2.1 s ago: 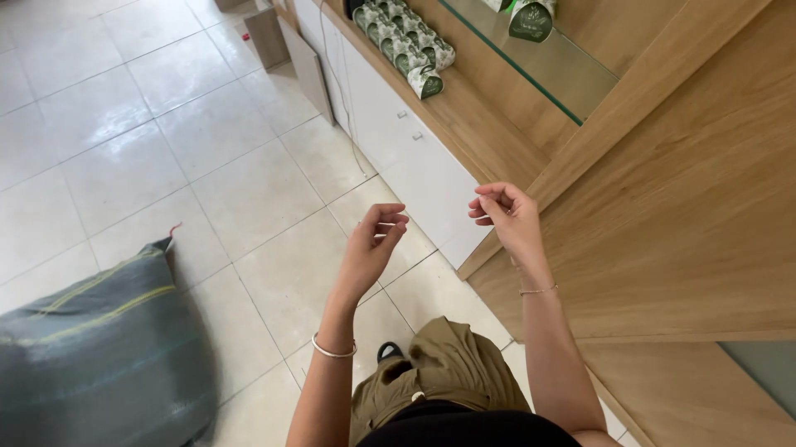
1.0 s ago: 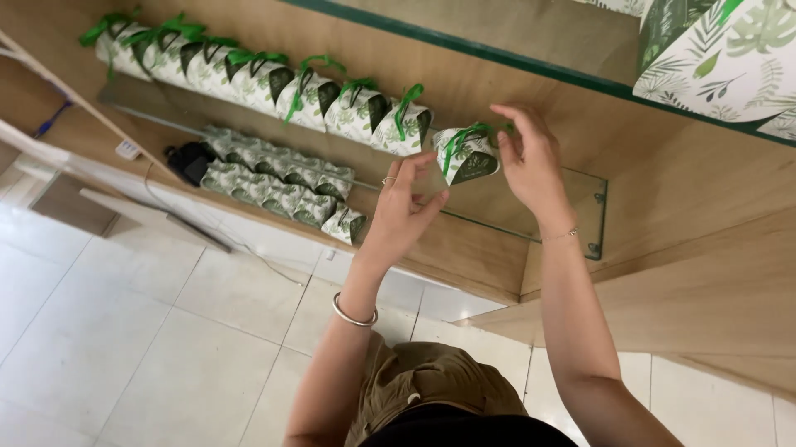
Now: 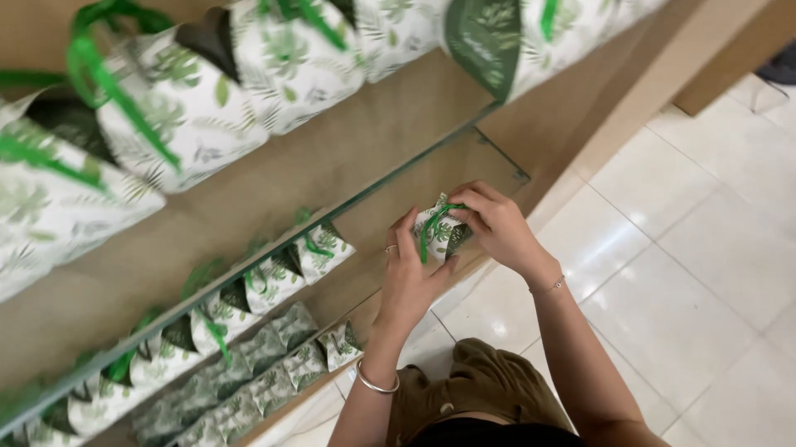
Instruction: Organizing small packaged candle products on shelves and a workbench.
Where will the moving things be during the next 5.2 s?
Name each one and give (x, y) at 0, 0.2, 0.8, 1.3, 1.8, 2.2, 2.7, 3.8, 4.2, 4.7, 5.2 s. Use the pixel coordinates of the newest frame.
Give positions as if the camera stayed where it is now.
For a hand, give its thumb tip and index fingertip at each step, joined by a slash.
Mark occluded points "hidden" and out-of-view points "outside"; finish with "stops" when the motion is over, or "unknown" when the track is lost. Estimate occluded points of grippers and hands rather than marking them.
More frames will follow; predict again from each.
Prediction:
small green and white leaf-print gift box with green ribbon: (442, 233) (485, 244) (750, 251) outside outside outside outside outside outside outside outside
left hand: (457, 259)/(415, 208) (502, 268)/(469, 210) (770, 250)/(751, 215) outside outside outside outside outside outside outside outside
right hand: (454, 213)/(451, 203) (511, 224)/(508, 213) outside outside outside outside outside outside outside outside outside

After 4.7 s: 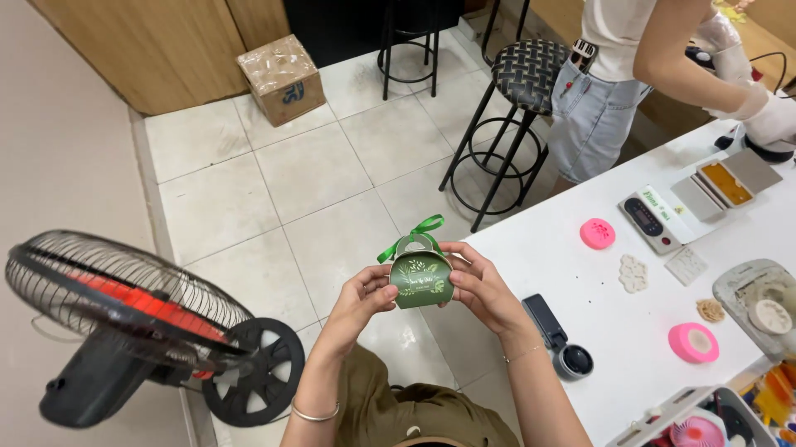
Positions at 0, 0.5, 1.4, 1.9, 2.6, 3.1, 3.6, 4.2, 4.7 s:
small green and white leaf-print gift box with green ribbon: (420, 276) (392, 110) outside outside outside outside outside outside outside
left hand: (393, 288)/(395, 269) (369, 111)/(380, 120) outside outside outside outside outside outside outside
right hand: (451, 273)/(436, 249) (414, 105)/(411, 97) outside outside outside outside outside outside outside

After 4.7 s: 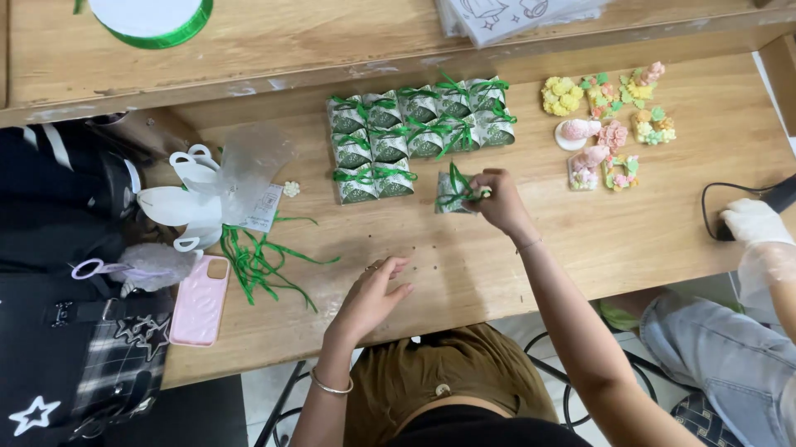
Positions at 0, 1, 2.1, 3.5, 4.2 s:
small green and white leaf-print gift box with green ribbon: (456, 192) (425, 178) (423, 181) hidden hidden
left hand: (411, 290)/(406, 263) (397, 287)/(383, 271) (421, 295)/(402, 283) outside outside
right hand: (464, 203)/(473, 188) (428, 176)/(434, 167) (416, 224)/(408, 219) outside outside

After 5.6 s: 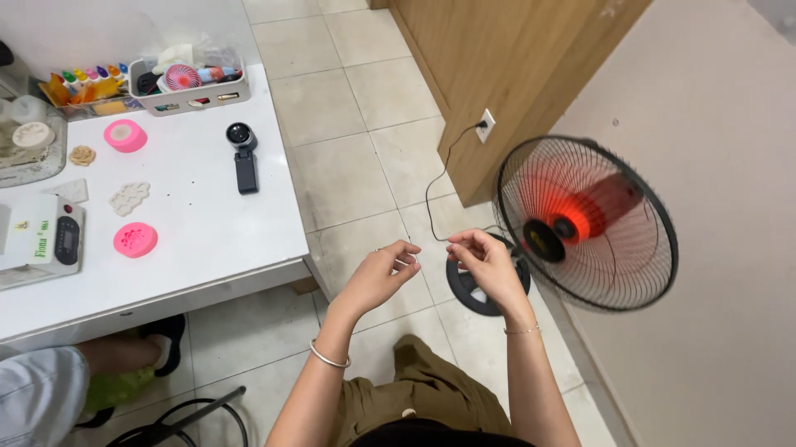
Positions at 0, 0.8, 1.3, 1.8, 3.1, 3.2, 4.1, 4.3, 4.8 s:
left hand: (417, 265)/(415, 253) (371, 63)/(372, 59) outside outside outside outside outside outside outside
right hand: (455, 247)/(451, 242) (426, 59)/(422, 59) outside outside outside outside outside outside outside

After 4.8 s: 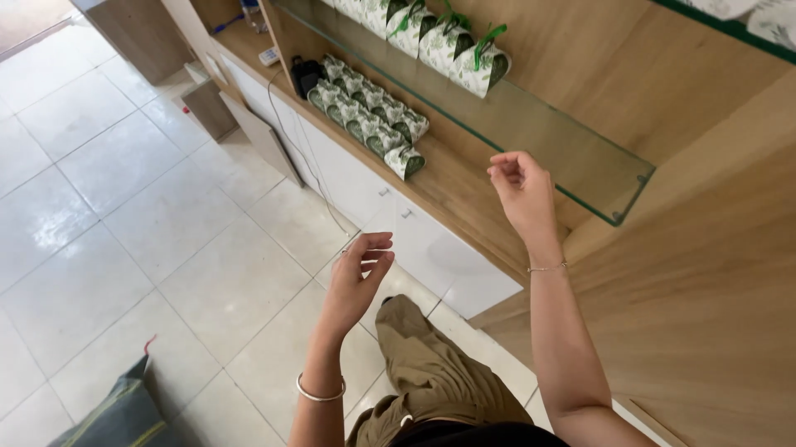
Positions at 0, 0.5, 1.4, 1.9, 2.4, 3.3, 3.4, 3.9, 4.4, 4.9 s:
small green and white leaf-print gift box with green ribbon: (480, 70) (475, 66) (483, 143) (431, 310) outside outside outside outside outside hidden
left hand: (391, 254)/(391, 237) (382, 115)/(387, 106) (419, 121)/(442, 113) (408, 287)/(477, 292) outside outside outside outside unknown
right hand: (494, 168)/(494, 162) (480, 52)/(494, 52) (492, 142)/(495, 149) (448, 317)/(454, 321) outside outside outside outside unknown

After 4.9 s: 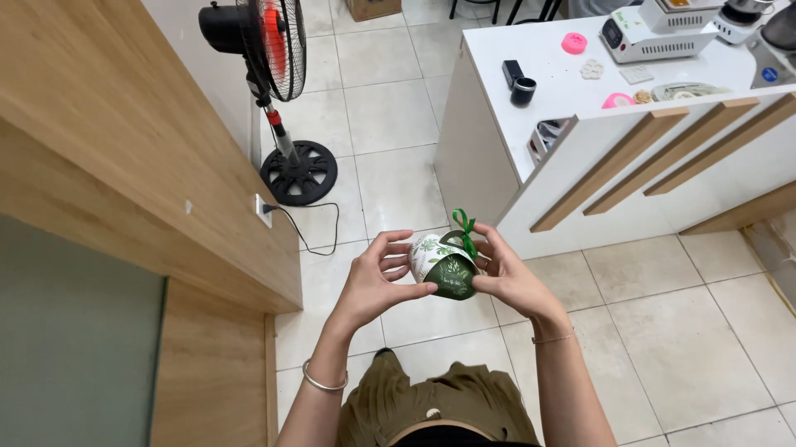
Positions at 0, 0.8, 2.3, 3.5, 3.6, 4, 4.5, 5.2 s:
small green and white leaf-print gift box with green ribbon: (444, 266) (403, 40) outside outside outside outside outside outside
left hand: (433, 293)/(410, 236) (393, 48)/(379, 30) outside outside outside outside outside outside
right hand: (473, 281)/(464, 226) (426, 44)/(412, 22) outside outside outside outside outside outside

